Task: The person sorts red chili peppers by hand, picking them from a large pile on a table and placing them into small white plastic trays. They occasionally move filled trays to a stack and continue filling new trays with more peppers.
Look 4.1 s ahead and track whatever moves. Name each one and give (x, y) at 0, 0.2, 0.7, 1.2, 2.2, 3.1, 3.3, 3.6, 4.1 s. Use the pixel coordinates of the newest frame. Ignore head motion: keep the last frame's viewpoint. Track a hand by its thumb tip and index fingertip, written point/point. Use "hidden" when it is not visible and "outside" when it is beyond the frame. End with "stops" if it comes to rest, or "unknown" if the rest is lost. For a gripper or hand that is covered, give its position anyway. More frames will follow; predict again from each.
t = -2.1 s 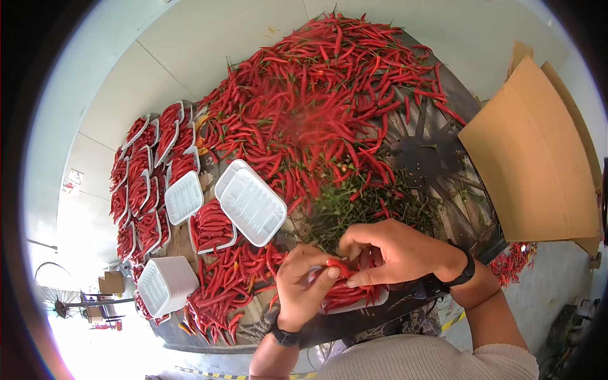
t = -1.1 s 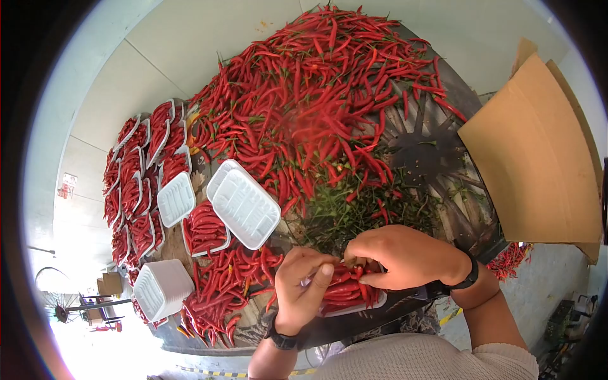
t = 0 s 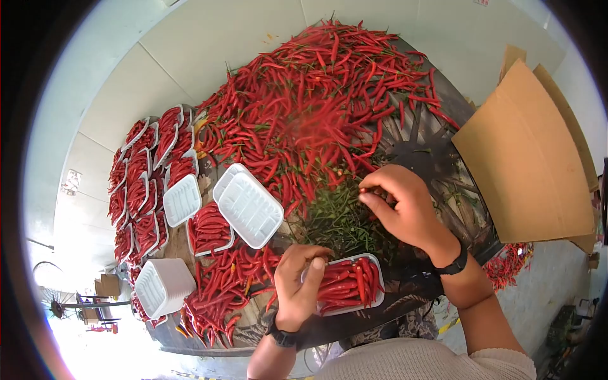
red chili pepper: (367, 193) (370, 219) (372, 278) (372, 280) (372, 280) hidden hidden hidden hidden
red chili pepper: hidden hidden hidden hidden (353, 247) (355, 272) (355, 272) (356, 273) (357, 277)
left hand: (321, 259)/(324, 252) (321, 257)/(323, 251) (320, 257)/(322, 250) (320, 259)/(322, 252) (334, 266)/(329, 256) (328, 265)/(328, 257) (329, 264)/(327, 257) unknown
right hand: (366, 196)/(365, 187) (374, 202)/(371, 192) (370, 273)/(365, 263) (375, 190)/(380, 182) (362, 252)/(356, 231) (352, 281)/(352, 265) (352, 280)/(354, 263) (354, 279)/(357, 261) (383, 189)/(385, 183)

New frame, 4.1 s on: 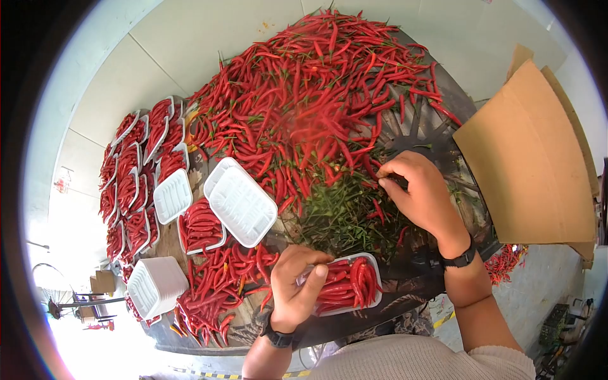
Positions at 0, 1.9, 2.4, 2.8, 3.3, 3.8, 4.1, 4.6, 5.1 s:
red chili pepper: hidden hidden hidden (364, 179) (348, 206) (368, 215) (354, 279) (356, 285) (363, 293)
small bunch of red chilies: hidden (404, 160) (391, 168) (386, 179) (374, 185) (384, 188) (356, 241) (357, 255) (363, 263)
left hand: (328, 267)/(326, 259) (326, 268)/(325, 259) (328, 267)/(326, 259) (328, 269)/(326, 260) (329, 267)/(328, 258) (331, 266)/(326, 257) (329, 263)/(318, 250) (334, 272)/(328, 266) (343, 286)/(341, 278)
right hand: (382, 186)/(385, 180) (400, 164)/(402, 156) (386, 171)/(393, 164) (371, 191)/(380, 180) (360, 192)/(366, 181) (362, 200)/(364, 187) (341, 260)/(339, 239) (345, 274)/(339, 255) (360, 287)/(348, 271)

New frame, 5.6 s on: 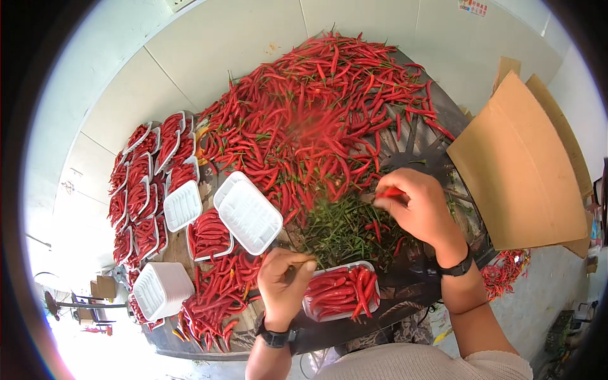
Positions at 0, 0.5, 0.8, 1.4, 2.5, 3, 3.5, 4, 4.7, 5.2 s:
small bunch of red chilies: (391, 193) (388, 187) (376, 210) (377, 216) (349, 254) (361, 278) (384, 213) (377, 225) (412, 172) (412, 247)
left hand: (312, 265)/(308, 258) (320, 265)/(314, 257) (323, 264)/(316, 254) (321, 263)/(316, 258) (327, 270)/(322, 263) (340, 293)/(337, 287) (318, 265)/(309, 243) (321, 264)/(311, 246) (316, 266)/(309, 248) (325, 270)/(317, 252)
right hand: (384, 203)/(386, 192) (381, 198)/(383, 189) (371, 225)/(378, 207) (377, 226)/(385, 214) (341, 268)/(340, 253) (361, 298)/(352, 288) (374, 222)/(375, 214) (376, 232)/(378, 220) (407, 164)/(401, 161) (407, 255)/(403, 246)

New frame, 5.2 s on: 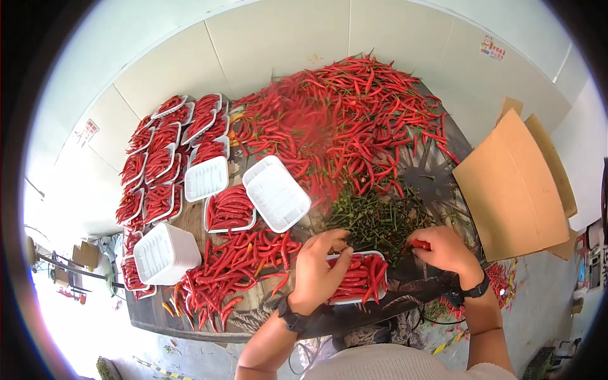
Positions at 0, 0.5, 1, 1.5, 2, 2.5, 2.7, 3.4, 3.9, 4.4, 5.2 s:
white plastic tray filled with red chilies: (353, 278) (353, 278) (353, 278) (353, 278) (353, 278) (353, 278) (353, 278) (353, 278) (355, 279) (362, 276) (376, 267)
small bunch of red chilies: (419, 244) (426, 226) (375, 227) (367, 237) (371, 248) (398, 230) (492, 213) hidden hidden hidden hidden
left hand: (346, 250)/(343, 232) (343, 248)/(340, 231) (344, 244)/(340, 231) (347, 250)/(343, 243) (349, 258)/(347, 251) (347, 254)/(345, 246) (340, 250)/(340, 231) (335, 296)/(316, 245) (349, 303)/(361, 248) (353, 294)/(374, 246) (355, 285)/(387, 229)
right hand: (414, 251)/(411, 242) (411, 236)/(412, 229) (362, 241)/(361, 241) (354, 249)/(356, 238) (362, 255)/(359, 245) (384, 250)/(382, 240) (477, 208)/(480, 201) (516, 195)/(523, 188) (393, 281)/(395, 265) (393, 279)/(392, 263) (406, 269)/(407, 249)

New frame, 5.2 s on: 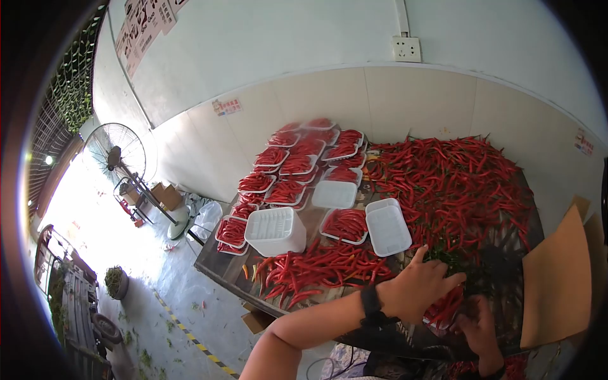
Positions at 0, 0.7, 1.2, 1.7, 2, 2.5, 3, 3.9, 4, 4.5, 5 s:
white plastic tray filled with red chilies: (439, 305) (326, 190) (238, 197) (244, 204) stops
empty white plastic tray: (389, 229) (389, 229) (389, 229) (389, 229) (389, 229) (389, 229) (389, 229) (433, 242) (438, 273) (412, 315) (405, 320)
pile of green chili stems: (451, 255) (451, 255) (451, 255) (451, 255) (451, 255) (451, 255) (451, 255) (451, 255) (451, 255) (451, 255) (442, 277)
left hand: (420, 310)/(460, 275) (313, 220)/(325, 154) (232, 216)/(234, 176) (237, 219)/(242, 185) (242, 219)/(247, 187) (239, 220)/(247, 190) (238, 219)/(244, 186) (410, 317)/(417, 298) (407, 302)/(408, 287) (407, 308)/(404, 283) (392, 342)/(406, 301)
right hand: (459, 316)/(465, 302) (457, 305)/(462, 290) (444, 301)/(450, 288) (450, 304)/(456, 294) (451, 301)/(456, 293) (431, 295)/(437, 283) (387, 264)/(392, 254) (445, 276)/(451, 269) (454, 306)/(460, 298) (433, 346)/(433, 335) (460, 300)/(468, 283)

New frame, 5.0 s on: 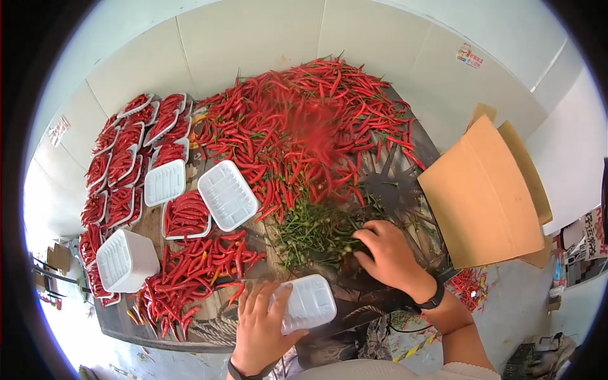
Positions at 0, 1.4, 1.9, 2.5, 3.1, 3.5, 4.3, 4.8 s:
empty white plastic tray: (302, 304) (321, 312) (312, 304) stops
pile of green chili stems: (323, 234) (357, 225) (378, 218) (396, 235) (394, 232) (367, 226) stops
green chili pepper: hidden hidden (378, 224) (404, 243) (400, 237) (323, 257) (220, 255) (175, 280)
left hand: (303, 332)/(289, 287) (292, 304)/(300, 286) (286, 290)/(289, 275) (285, 287)/(285, 275) (288, 289)/(287, 278) (294, 294)/(286, 274) (225, 263)/(215, 260) (180, 286)/(170, 281)
right hand: (357, 254)/(359, 234) (366, 250)/(361, 235) (379, 242)/(390, 212) (394, 255)/(404, 231) (400, 248)/(404, 236) (336, 265)/(331, 254) (301, 261)/(291, 244) (369, 253)/(364, 248)

